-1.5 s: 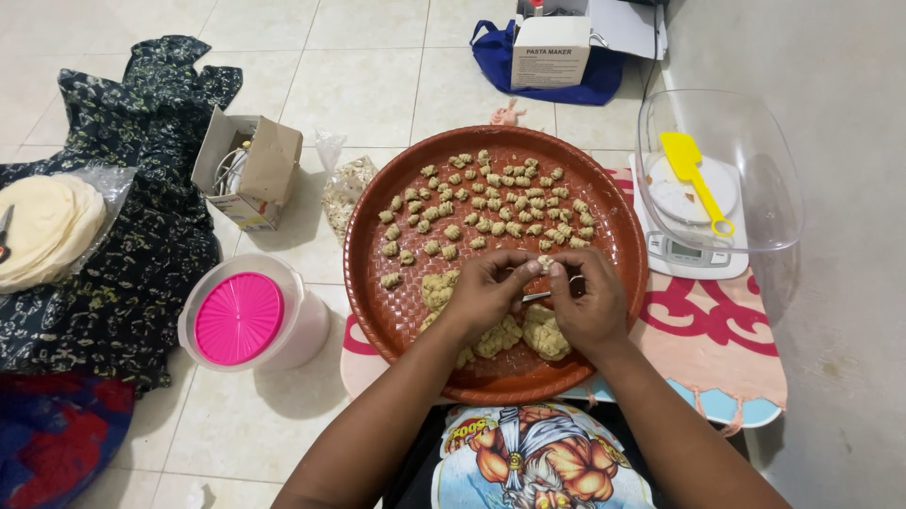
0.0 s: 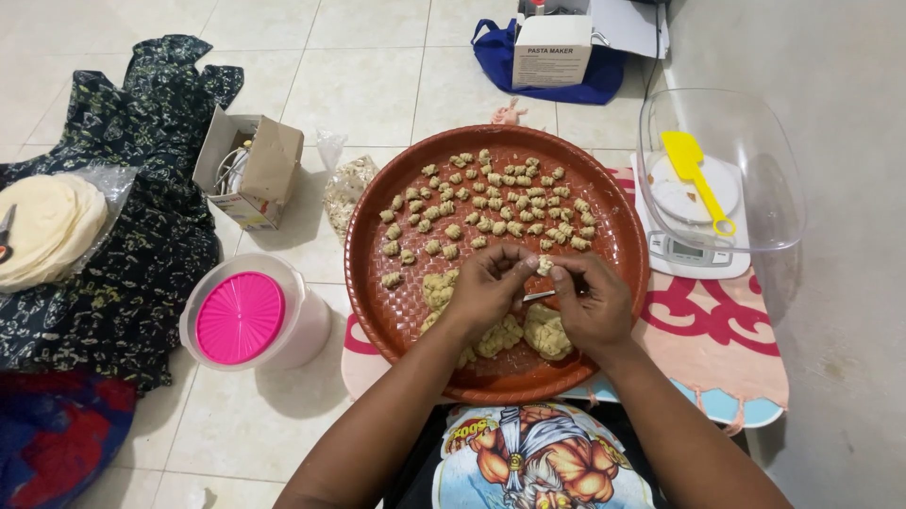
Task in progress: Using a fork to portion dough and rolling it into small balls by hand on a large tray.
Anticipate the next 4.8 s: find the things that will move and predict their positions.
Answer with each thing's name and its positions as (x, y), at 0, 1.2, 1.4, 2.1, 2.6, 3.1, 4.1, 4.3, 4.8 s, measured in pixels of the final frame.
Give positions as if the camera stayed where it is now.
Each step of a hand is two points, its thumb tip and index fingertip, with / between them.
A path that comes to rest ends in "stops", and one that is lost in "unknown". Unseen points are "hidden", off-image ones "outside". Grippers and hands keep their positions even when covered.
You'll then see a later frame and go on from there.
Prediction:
metal fork: (539, 296) (539, 296) (539, 296) (539, 296) (539, 296) (539, 296) (546, 288) (543, 264) (502, 264)
small piece of dough: (544, 264) (537, 264) (554, 266) (570, 255) hidden hidden (608, 256) (609, 251) (597, 262)
left hand: (528, 262)/(528, 263) (536, 265)/(532, 269) (534, 263)/(531, 265) (512, 267)/(516, 257) (521, 300)/(520, 291) (517, 308)/(517, 304) (539, 303)/(528, 293) (523, 280)/(527, 270) (479, 280)/(492, 275)
right hand: (556, 267)/(548, 260) (534, 276)/(536, 250) (553, 268)/(543, 261) (570, 256)/(569, 245) (581, 258)/(570, 277) (580, 257)/(569, 275) (605, 258)/(608, 241) (602, 255)/(616, 237) (599, 262)/(581, 261)

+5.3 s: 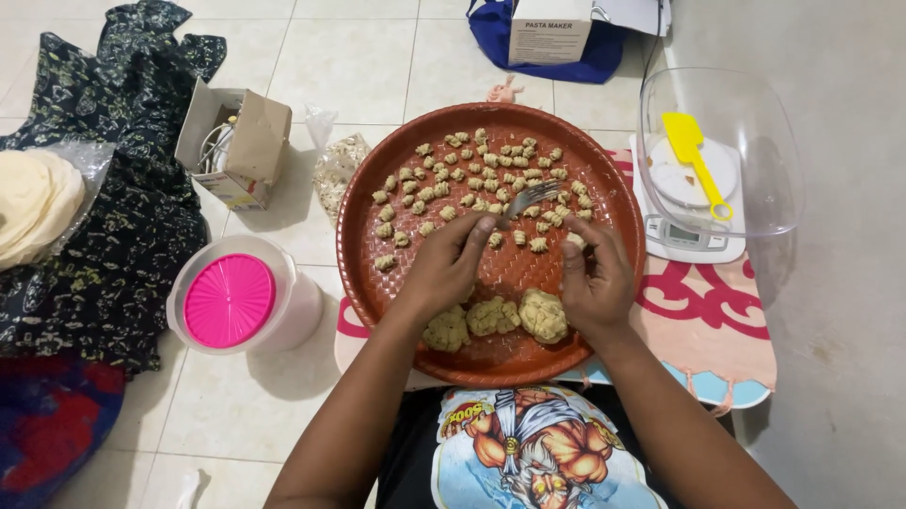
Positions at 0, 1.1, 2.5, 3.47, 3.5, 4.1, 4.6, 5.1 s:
metal fork: (504, 216) (498, 256) (508, 263) (516, 263) (516, 263) (516, 263) (509, 256) (528, 238)
small piece of dough: (575, 242) (545, 260) (552, 260) (550, 258) (550, 257) (552, 257) (554, 242) (531, 207)
left hand: (486, 226)/(507, 224) (484, 254)/(480, 267) (534, 267)/(518, 266) (538, 266)/(517, 270) (539, 266)/(518, 271) (542, 266)/(525, 270) (530, 251)/(522, 255) (509, 224)/(542, 217)
right hand: (573, 238)/(568, 216) (539, 262)/(550, 243) (552, 262)/(540, 255) (564, 237)/(552, 280) (564, 237)/(553, 280) (568, 234)/(554, 283) (592, 229)/(551, 279) (522, 278)/(525, 235)

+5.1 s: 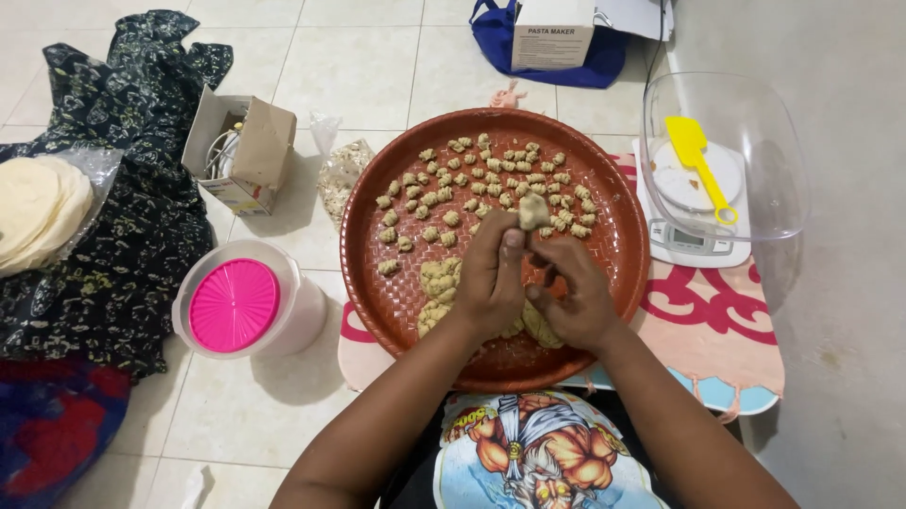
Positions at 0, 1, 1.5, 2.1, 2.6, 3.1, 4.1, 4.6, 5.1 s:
metal fork: (529, 243) (525, 241) (516, 261) (514, 262) (528, 242) (528, 251) (538, 270) (546, 253) (553, 251)
small piece of dough: (532, 212) (480, 182) (465, 199) (476, 197) (472, 190) (474, 233) (498, 241) (510, 245) (520, 241)
left hand: (510, 229)/(543, 222) (451, 190)/(508, 173) (445, 196)/(492, 219) (450, 193)/(506, 226) (452, 186)/(511, 191) (483, 241)/(480, 220) (505, 275)/(512, 269) (518, 263)/(523, 225) (507, 247)/(515, 227)
right hand: (524, 283)/(527, 240) (547, 269)/(535, 263) (533, 281)/(524, 272) (532, 284)/(525, 274) (549, 264)/(539, 257) (544, 263)/(539, 251) (547, 271)/(564, 285) (556, 252)/(573, 272) (563, 248)/(578, 270)

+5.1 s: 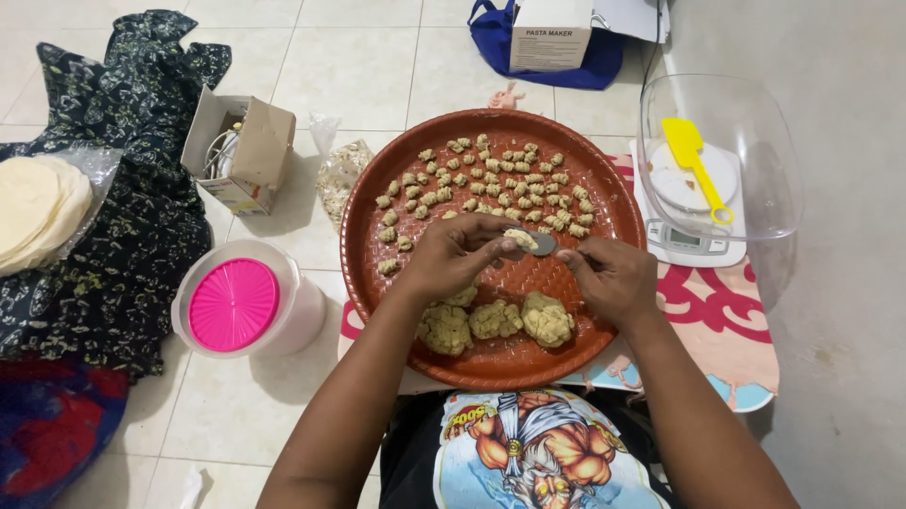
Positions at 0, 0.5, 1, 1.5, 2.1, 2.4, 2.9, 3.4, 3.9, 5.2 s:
metal fork: (552, 249) (556, 252) (565, 247) (566, 248) (559, 254) (560, 251) (560, 252) (556, 254) (555, 252) (539, 275)
small piece of dough: (520, 239) (526, 246) (532, 236) (524, 242) (520, 244) (523, 242) (522, 241) (526, 246) (519, 241) (507, 271)
left hand: (507, 244)/(515, 224) (509, 228)/(532, 225) (548, 239)/(569, 230) (549, 245)/(571, 230) (543, 239)/(573, 233) (545, 240)/(576, 230) (547, 237)/(572, 235) (519, 227)/(560, 231) (524, 238)/(560, 228) (502, 278)/(504, 273)
right hand: (562, 245)/(578, 268) (566, 245)/(583, 271) (570, 244)/(588, 270) (565, 246)/(588, 273) (561, 249)/(590, 278) (566, 247)/(593, 278) (565, 247)/(594, 279) (561, 249)/(588, 277) (562, 247)/(587, 275) (548, 273)/(569, 288)

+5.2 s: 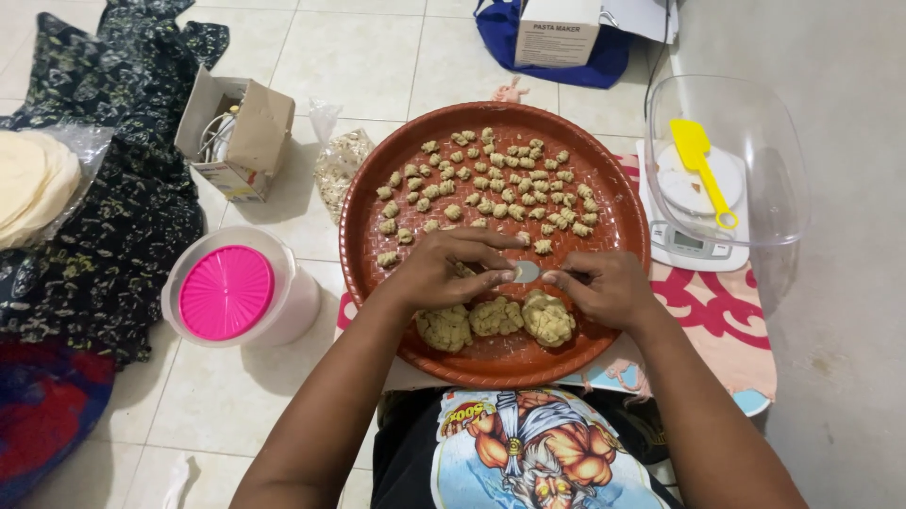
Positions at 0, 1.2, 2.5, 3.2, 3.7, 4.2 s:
metal fork: (542, 273) (547, 262) (561, 243) (561, 245) (559, 248) (554, 253)
small piece of dough: (511, 269) (512, 258) (526, 231) (526, 234) (521, 238) (517, 244)
left hand: (506, 276)/(509, 270) (510, 270)/(518, 246) (505, 219)/(525, 228) (505, 221)/(518, 223) (524, 236)/(520, 219) (539, 251)/(531, 221)
right hand: (551, 271)/(572, 287) (556, 265)/(576, 281) (568, 240)/(584, 259) (567, 242)/(584, 263) stops

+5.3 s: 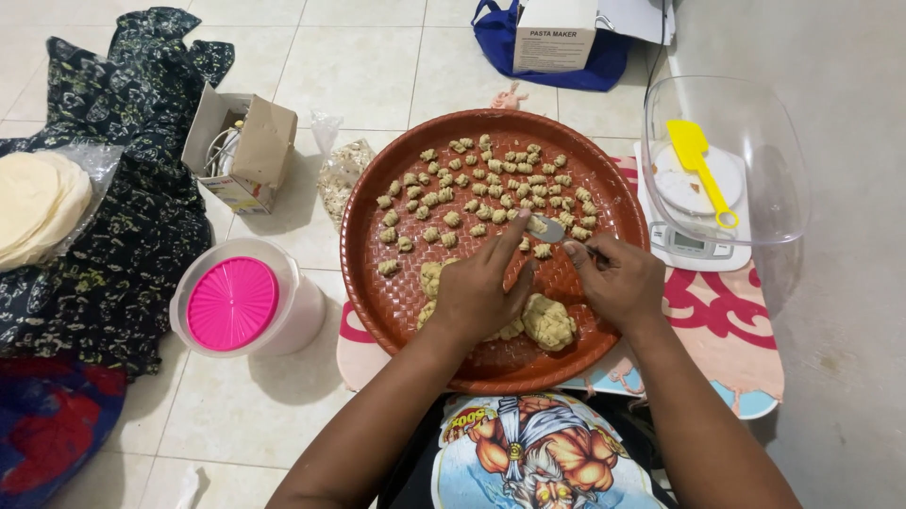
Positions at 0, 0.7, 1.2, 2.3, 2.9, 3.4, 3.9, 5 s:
metal fork: (569, 239) (577, 234) (576, 234) (567, 239) (555, 252) (551, 262) (552, 267) (571, 248)
small piece of dough: (535, 223) (540, 213) (539, 213) (536, 226) (524, 245) hidden hidden (543, 239)
left hand: (527, 261)/(530, 209) (525, 262)/(531, 216) (525, 263)/(531, 216) (527, 266)/(529, 210) (514, 248)/(527, 233) (518, 275)/(530, 261) (521, 271)/(533, 260) (530, 221)/(531, 220)
right hand: (570, 240)/(584, 260) (577, 236)/(589, 260) (577, 236)/(588, 259) (568, 243)/(584, 263) (562, 255)/(580, 273) (558, 266)/(575, 284) (560, 269)/(574, 286) (576, 248)/(588, 272)

